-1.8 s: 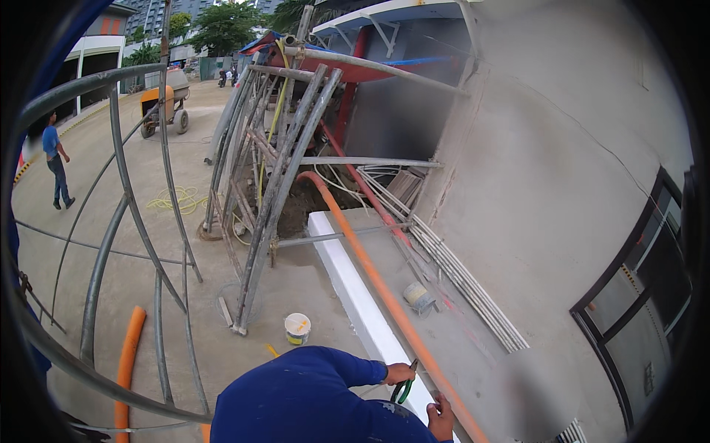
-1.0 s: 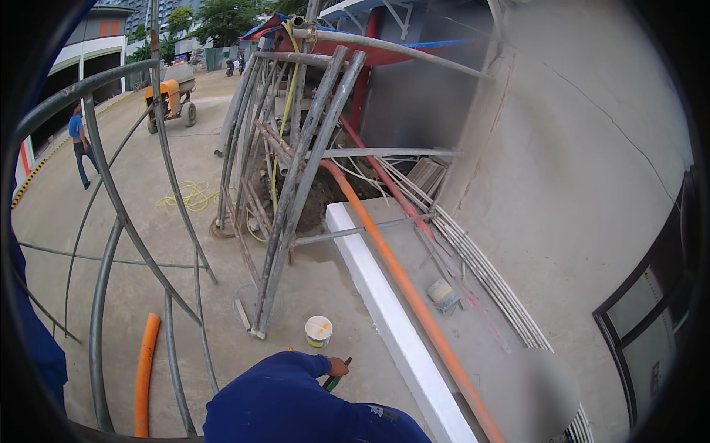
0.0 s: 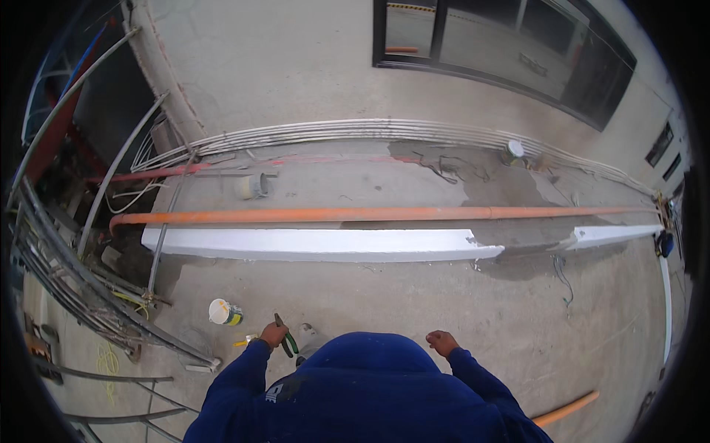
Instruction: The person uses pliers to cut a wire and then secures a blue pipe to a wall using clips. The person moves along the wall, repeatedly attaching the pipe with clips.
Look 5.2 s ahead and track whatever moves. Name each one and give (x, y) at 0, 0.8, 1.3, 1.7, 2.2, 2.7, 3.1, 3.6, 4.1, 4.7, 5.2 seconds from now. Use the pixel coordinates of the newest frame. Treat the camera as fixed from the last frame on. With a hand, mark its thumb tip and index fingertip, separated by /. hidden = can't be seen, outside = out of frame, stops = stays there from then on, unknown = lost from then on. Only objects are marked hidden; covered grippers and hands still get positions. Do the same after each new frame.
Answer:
green-handled pliers: (286, 337) (357, 287) (400, 218) (394, 233) (436, 184) (490, 127) (500, 117) (518, 127) (522, 132) (513, 122) (539, 127)
left hand: (288, 328)/(286, 332) (363, 283)/(358, 284) (403, 212)/(399, 216) (398, 226)/(391, 231) (441, 183)/(434, 184) (495, 128)/(490, 127) (505, 118)/(499, 116) (519, 128)/(515, 128) (526, 132)/(521, 132) (516, 122)/(510, 122) (541, 128)/(537, 129)
right hand: (427, 338)/(427, 339) (451, 357)/(449, 359) (489, 280)/(489, 283) (502, 241)/(505, 239) (515, 209)/(514, 211) (522, 206)/(519, 211) (528, 221)/(525, 226) (540, 205)/(538, 211) (573, 178)/(573, 181) (575, 147)/(574, 150) (540, 150)/(538, 153)

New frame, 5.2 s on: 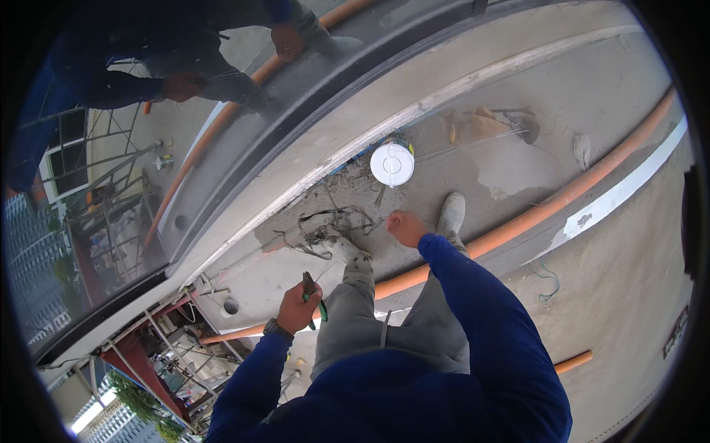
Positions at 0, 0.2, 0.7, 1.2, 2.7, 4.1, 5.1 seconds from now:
green-handled pliers: (313, 298) (334, 252) (361, 178) (360, 161) hidden hidden hidden
green and yellow paint can with white lid: (392, 164) (392, 164) (395, 161) (394, 161) (411, 263) hidden (407, 248)
left hand: (320, 292)/(317, 290) (337, 250)/(334, 251) (369, 174)/(365, 176) (378, 159)/(375, 158) (383, 165)/(381, 161) (384, 156)/(385, 148) (375, 162)/(368, 150)
right hand: (388, 227)/(390, 224) (399, 192)/(402, 186) (392, 174)/(392, 169) (397, 168)/(398, 168) (415, 262)/(421, 258) (397, 210)/(399, 204) (391, 157)/(392, 137)

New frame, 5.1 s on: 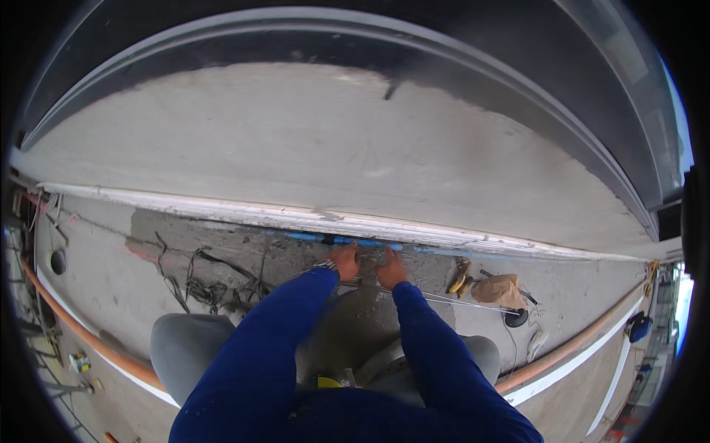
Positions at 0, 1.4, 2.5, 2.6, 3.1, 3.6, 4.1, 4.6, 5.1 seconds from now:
green-handled pliers: hidden (263, 280) (263, 280) (263, 280) (263, 280) (263, 280) (263, 280) (263, 271) (310, 264)
left hand: (357, 262)/(354, 240) (269, 268)/(263, 265) (247, 272)/(242, 272) (251, 272)/(246, 272) (290, 279)/(290, 278) (301, 285)/(303, 282) (282, 292)/(281, 290) (273, 288)/(255, 277) (304, 276)/(300, 279)
right hand: (376, 267)/(390, 245) (386, 265)/(396, 242) (376, 262)/(386, 240) (376, 262)/(386, 239) (374, 264)/(389, 247) (358, 253)/(372, 233) (370, 261)/(381, 240) (380, 265)/(391, 242) (379, 263)/(389, 243)

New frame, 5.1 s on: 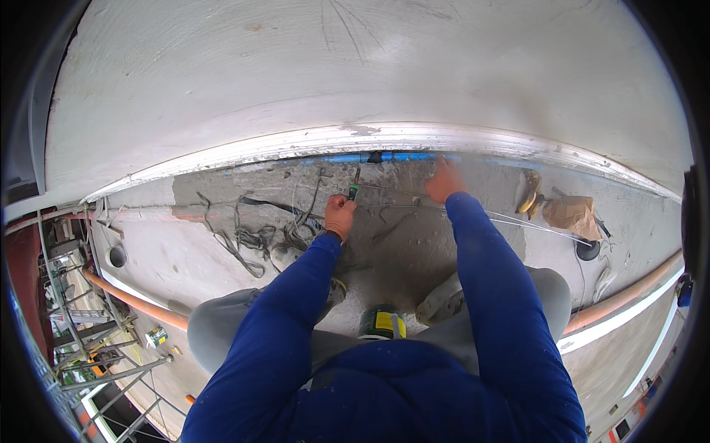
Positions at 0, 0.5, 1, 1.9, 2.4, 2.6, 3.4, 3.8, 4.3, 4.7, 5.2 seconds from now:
green-handled pliers: (353, 188) (380, 188) (388, 187) (389, 175) (389, 177) (388, 177) (388, 184) (388, 183) (385, 181) (388, 180) (381, 171)
left hand: (351, 201)/(347, 206) (370, 190)/(375, 192) (374, 183)/(380, 188) (387, 186)/(382, 183) (386, 194)/(378, 187) (384, 189)/(381, 193) (370, 183)/(372, 195) (372, 184)/(375, 196) (374, 184)/(379, 191) (380, 182)/(388, 186) (370, 188)/(371, 180)

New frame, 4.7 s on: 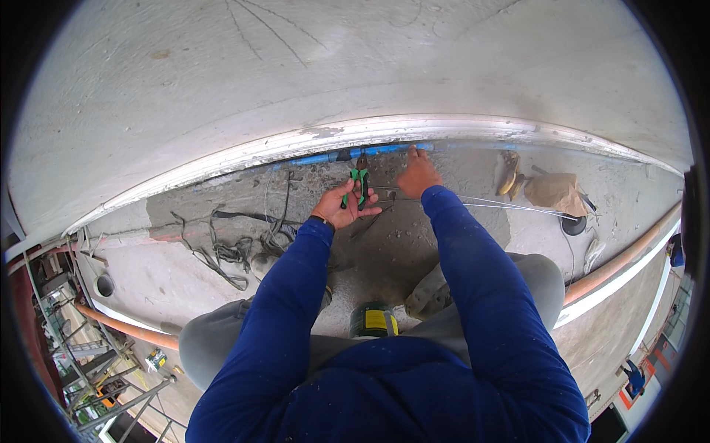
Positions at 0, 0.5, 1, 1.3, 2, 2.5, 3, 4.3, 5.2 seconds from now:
left hand: (353, 181)/(361, 183) (343, 187)/(344, 179) (366, 189)/(358, 188) (365, 185)/(355, 182) (372, 201)/(349, 183) (365, 192)/(347, 185) (365, 202)/(361, 195) (356, 186)/(356, 196) (355, 196)/(343, 186)

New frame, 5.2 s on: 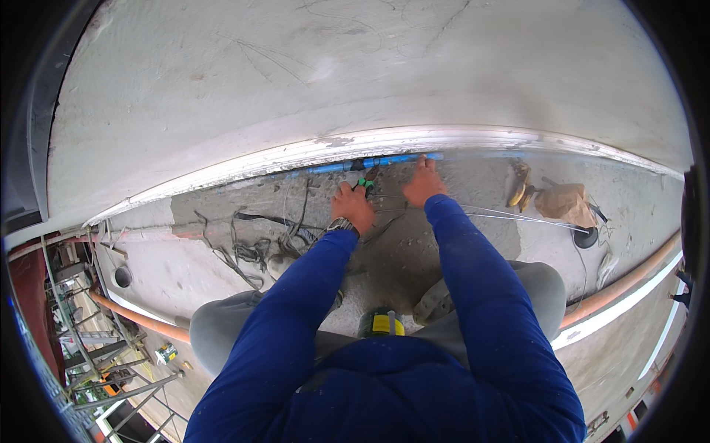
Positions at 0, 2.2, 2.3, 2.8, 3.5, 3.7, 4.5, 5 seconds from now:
green-handled pliers: (366, 183) (373, 212) (374, 213) (366, 210) (354, 205) stops
left hand: (369, 203)/(359, 193) (372, 216)/(363, 212) (372, 213)/(363, 208) (384, 178)/(386, 170) (386, 170)/(382, 170) (387, 170)/(386, 170) (388, 167)/(385, 170) (388, 164)/(385, 163)

